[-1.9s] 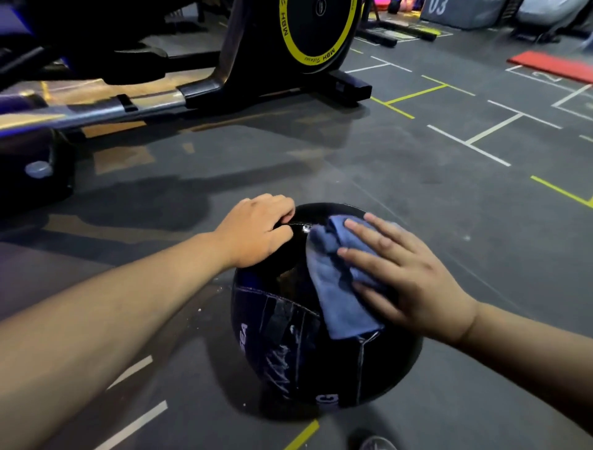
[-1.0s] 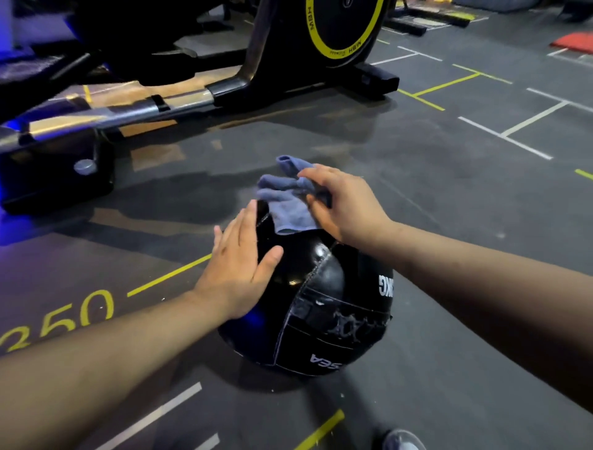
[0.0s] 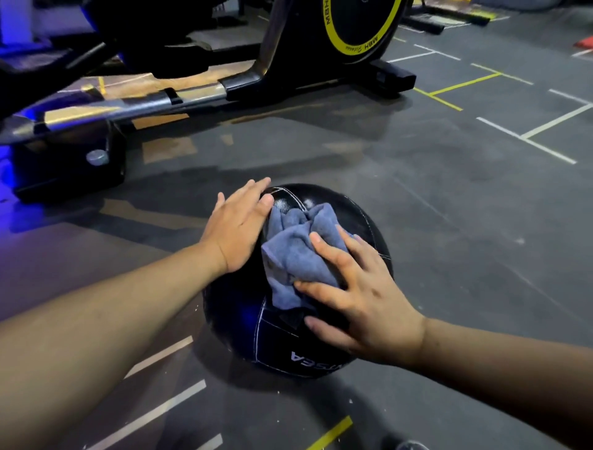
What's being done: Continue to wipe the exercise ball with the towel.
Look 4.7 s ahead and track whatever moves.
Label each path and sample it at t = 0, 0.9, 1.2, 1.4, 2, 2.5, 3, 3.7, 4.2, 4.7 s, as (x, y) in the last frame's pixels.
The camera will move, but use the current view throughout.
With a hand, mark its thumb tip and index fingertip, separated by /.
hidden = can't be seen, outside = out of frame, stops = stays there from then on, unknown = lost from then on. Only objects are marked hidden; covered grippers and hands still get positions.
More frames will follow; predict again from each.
black medicine ball: (298, 280) (294, 281) (294, 281) (290, 278) (292, 277) (274, 275) (240, 287) (227, 297) (237, 297) (235, 288)
blue towel: (301, 252) (287, 282) (329, 214) (297, 285) (293, 274) (352, 253) (286, 287) (259, 223) (248, 198) (257, 311)
left hand: (266, 196)/(269, 178) (263, 211)/(273, 187) (261, 207)/(272, 185) (253, 203)/(264, 184) (256, 203)/(267, 184) (219, 204)/(233, 185) (234, 203)/(234, 180) (188, 228)/(199, 200) (207, 222)/(214, 196) (209, 203)/(221, 187)
right hand: (306, 314)/(306, 282) (304, 291)/(281, 279) (341, 229)/(324, 208) (306, 297)/(288, 289) (300, 278)/(269, 266) (359, 262)/(345, 232) (301, 294)/(279, 275) (278, 235)/(256, 218) (264, 208)/(247, 196) (290, 316)/(258, 316)

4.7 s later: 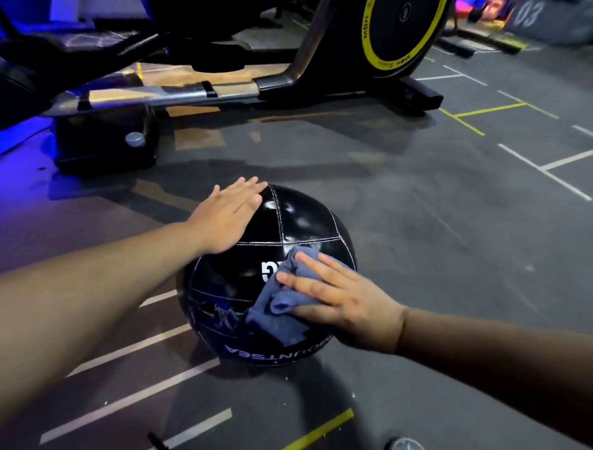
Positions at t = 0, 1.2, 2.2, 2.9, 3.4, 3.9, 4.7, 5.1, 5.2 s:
black medicine ball: (269, 275) (264, 284) (255, 294) (259, 311) stops
blue towel: (290, 297) (299, 242) (290, 268) (356, 258) (254, 280) (275, 276) (285, 267) (260, 253) (264, 252)
left hand: (255, 195)/(264, 181) (256, 206)/(264, 187) (253, 218)/(253, 193) (314, 189)/(354, 259) (256, 259)/(254, 220) (253, 260)/(269, 219) (261, 269)/(269, 222) (233, 179)/(226, 196) (248, 175)/(243, 193)
right hand: (320, 305)/(290, 301) (282, 281)/(299, 226) (288, 295)/(285, 267) (341, 279)/(349, 221) (248, 312)/(274, 170) (270, 261)/(299, 227) (296, 231)/(312, 227) (300, 211)/(282, 210) (299, 207)/(280, 203)

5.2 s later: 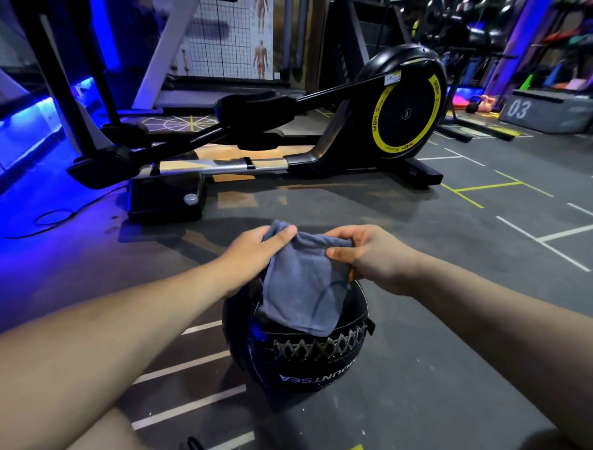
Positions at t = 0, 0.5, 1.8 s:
black medicine ball: (296, 320) (296, 320) (303, 304)
blue towel: (306, 276) (304, 276) (308, 262)
left hand: (301, 231)/(294, 242) (302, 242)/(289, 238) (313, 261)/(308, 243)
right hand: (328, 251)/(317, 249) (323, 244)/(324, 249) (315, 252)/(317, 236)

